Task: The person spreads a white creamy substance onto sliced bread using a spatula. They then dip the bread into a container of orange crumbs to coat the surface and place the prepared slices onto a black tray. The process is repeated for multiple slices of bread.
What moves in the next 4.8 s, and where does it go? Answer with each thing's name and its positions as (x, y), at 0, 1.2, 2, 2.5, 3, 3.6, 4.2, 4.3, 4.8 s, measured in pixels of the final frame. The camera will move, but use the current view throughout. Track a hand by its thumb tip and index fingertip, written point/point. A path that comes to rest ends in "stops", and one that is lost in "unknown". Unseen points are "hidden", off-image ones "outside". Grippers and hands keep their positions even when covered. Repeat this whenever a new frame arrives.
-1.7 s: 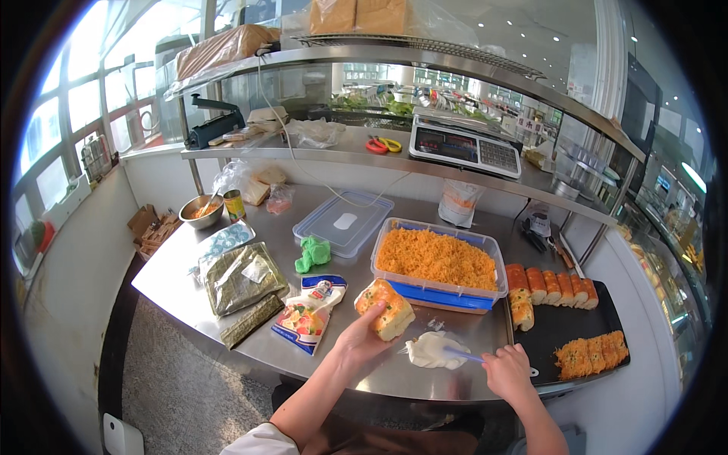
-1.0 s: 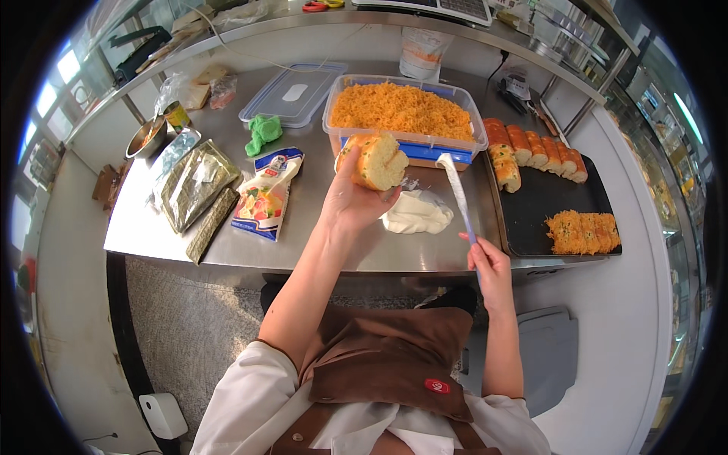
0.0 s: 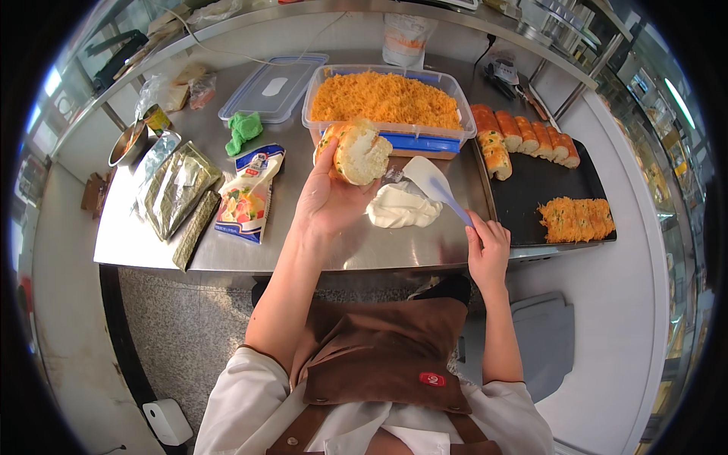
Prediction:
scallion bread roll slice: (354, 154) (375, 158) (373, 152) (381, 153) (357, 148) (377, 148) (390, 143) (384, 154) (385, 147)
white spatula with purple handle: (445, 196) (422, 189) (436, 189) (429, 188) (449, 230) (454, 186) (431, 185) (440, 172) (453, 185)
left hand: (332, 139)/(355, 135) (353, 143)/(378, 141) (352, 139)/(380, 133) (355, 143)/(384, 136) (327, 141)/(357, 139) (351, 139)/(382, 138) (363, 140)/(395, 139) (366, 142)/(397, 143) (369, 139)/(397, 139)
right hand: (467, 229)/(468, 216) (444, 222)/(443, 204) (457, 217)/(457, 199) (447, 214)/(448, 196) (474, 245)/(475, 234) (466, 221)/(469, 205) (455, 212)/(456, 193) (460, 205)/(463, 185) (471, 217)/(476, 198)

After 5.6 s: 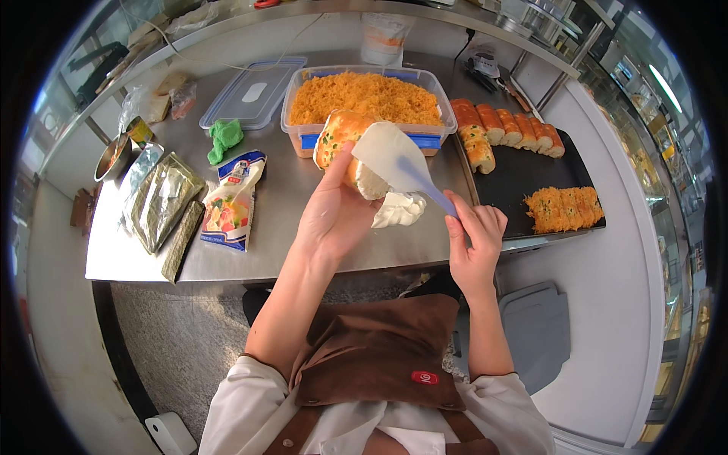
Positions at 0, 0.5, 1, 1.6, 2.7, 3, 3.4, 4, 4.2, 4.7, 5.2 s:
scallion bread roll slice: (353, 152) (326, 152) (344, 159) (332, 160) (335, 166) (354, 168) (355, 161) (368, 163) (373, 163) (357, 158) (360, 162)
white spatula with purple handle: (422, 182) (426, 209) (427, 217) (427, 217) (448, 205) (430, 182) (432, 193) (430, 180) (427, 150) (444, 181) (430, 183)
left hand: (344, 144)/(362, 138) (326, 151)/(331, 142) (350, 162)/(344, 148) (330, 160)/(334, 151) (306, 152)/(329, 147) (327, 156)/(353, 153) (330, 149)/(357, 145) (340, 150)/(372, 146) (342, 151)/(377, 147) (325, 148)/(362, 139) (331, 151)/(368, 142)
right hand: (452, 216)/(453, 197) (448, 219)/(448, 207) (390, 160)/(394, 156) (454, 178)/(452, 166) (468, 238)/(466, 224) (446, 228)/(438, 212) (452, 231)/(452, 214) (449, 218)/(450, 200) (443, 197)/(444, 178) (459, 221)/(460, 203) (448, 214)/(450, 194)

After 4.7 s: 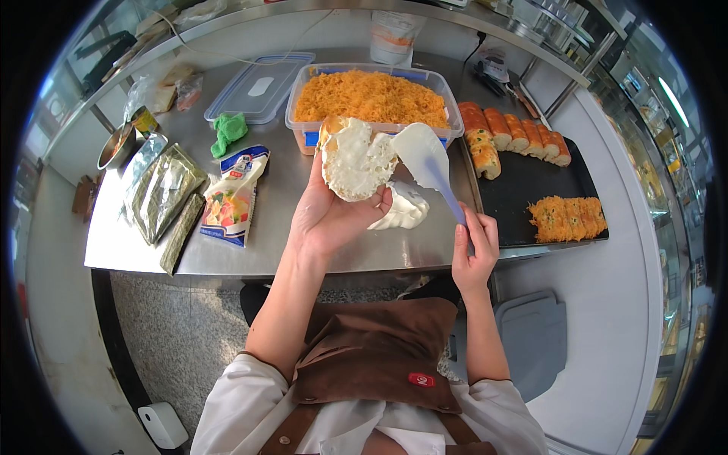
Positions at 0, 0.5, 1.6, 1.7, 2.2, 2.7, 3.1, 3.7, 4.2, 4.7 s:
scallion bread roll slice: (356, 158) (359, 162) (347, 145) (348, 145) (368, 147) (364, 145) (365, 137) (364, 146) (349, 143) (339, 141)
white spatula with purple handle: (442, 185) (425, 186) (449, 196) (444, 197) (423, 190) (441, 191) (409, 206) (417, 201) (444, 165) (441, 182)
left hand: (324, 147)/(361, 139) (329, 150)/(367, 142) (322, 141)/(367, 129) (324, 140)/(369, 128) (332, 140)/(378, 130) (330, 134)/(377, 126) (324, 134)/(369, 124) (329, 134)/(371, 130) (327, 131)/(358, 125) (320, 131)/(352, 125)
right hand: (458, 225)/(460, 207) (447, 218)/(450, 198) (474, 228)/(474, 210) (473, 228)/(473, 210) (462, 219)/(462, 200) (478, 225)/(481, 204) (456, 239)/(452, 217) (463, 237)/(456, 217) (486, 214)/(483, 192) (472, 224)/(470, 205)

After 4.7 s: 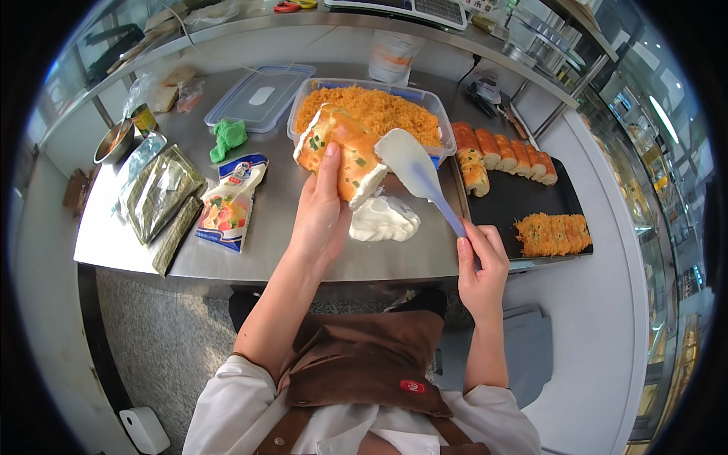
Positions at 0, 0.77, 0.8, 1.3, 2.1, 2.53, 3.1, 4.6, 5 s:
scallion bread roll slice: (341, 154) (352, 163) (351, 163) (334, 158) (347, 169) (311, 157) (302, 127) (366, 100) (367, 103)
white spatula with purple handle: (436, 196) (442, 173) (440, 176) (424, 202) (436, 185) (431, 203) (411, 234) stops
left hand: (325, 143)/(353, 139) (330, 151)/(356, 144) (329, 151)/(354, 144) (323, 149)/(348, 144) (315, 155)/(346, 153) (306, 151)/(316, 143) (313, 129)/(293, 114) (371, 112)/(360, 91) (368, 114)/(360, 104)
right hand: (462, 236)/(461, 218) (446, 231)/(442, 214) (447, 234)/(441, 216) (449, 245)/(449, 229) (453, 231)/(453, 215) (455, 237)/(454, 226) (434, 215)/(432, 201) (398, 74)/(392, 65) (376, 74)/(372, 65)

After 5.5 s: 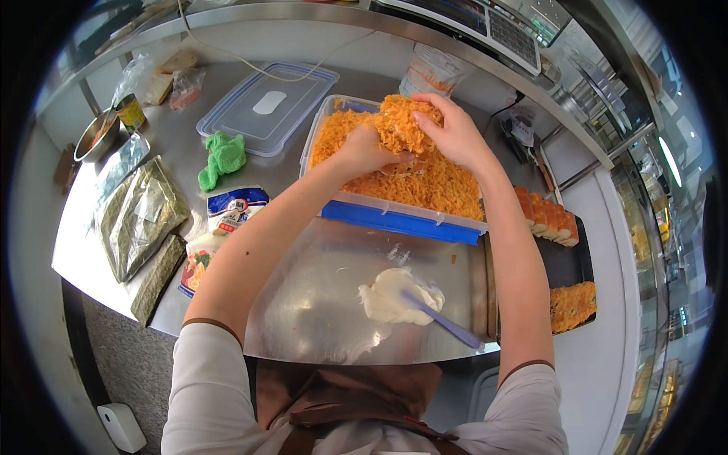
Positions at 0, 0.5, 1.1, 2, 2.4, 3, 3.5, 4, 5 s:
scallion bread roll slice: (400, 139) (395, 142) (411, 141) (412, 138) (411, 139) (412, 135) (417, 137) (418, 136) (410, 137)
left hand: (408, 159)/(399, 148) (406, 164)/(385, 155) (408, 159)/(400, 147) (399, 159)/(390, 145) (400, 157)/(392, 144) (409, 159)/(398, 150) stops
right hand: (414, 115)/(414, 98) (401, 110)/(401, 87) (446, 177)/(450, 161) (446, 131)/(448, 108) (400, 194)/(427, 195) (430, 142)/(446, 119) (449, 140)/(458, 127) (423, 97)/(425, 87) (409, 108)/(403, 89)

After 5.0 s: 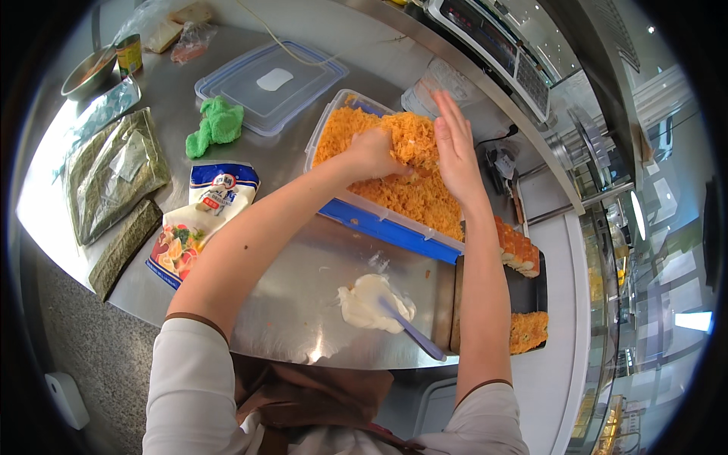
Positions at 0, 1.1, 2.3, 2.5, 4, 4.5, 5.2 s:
scallion bread roll slice: (413, 150) (412, 148) (413, 148) (399, 143) (387, 151) (393, 149) (399, 142)
left hand: (411, 175)/(393, 160) (407, 169)/(394, 155) (405, 172)/(397, 156) (407, 169)/(396, 157) (355, 160)/(353, 154) (351, 169)/(349, 147) (346, 134)/(356, 117)
right hand: (428, 124)/(422, 103) (449, 155)/(453, 150) (454, 170)/(458, 172) (416, 138)/(421, 127) (404, 132)/(410, 114) (401, 131)/(409, 113) (409, 124)/(417, 109)

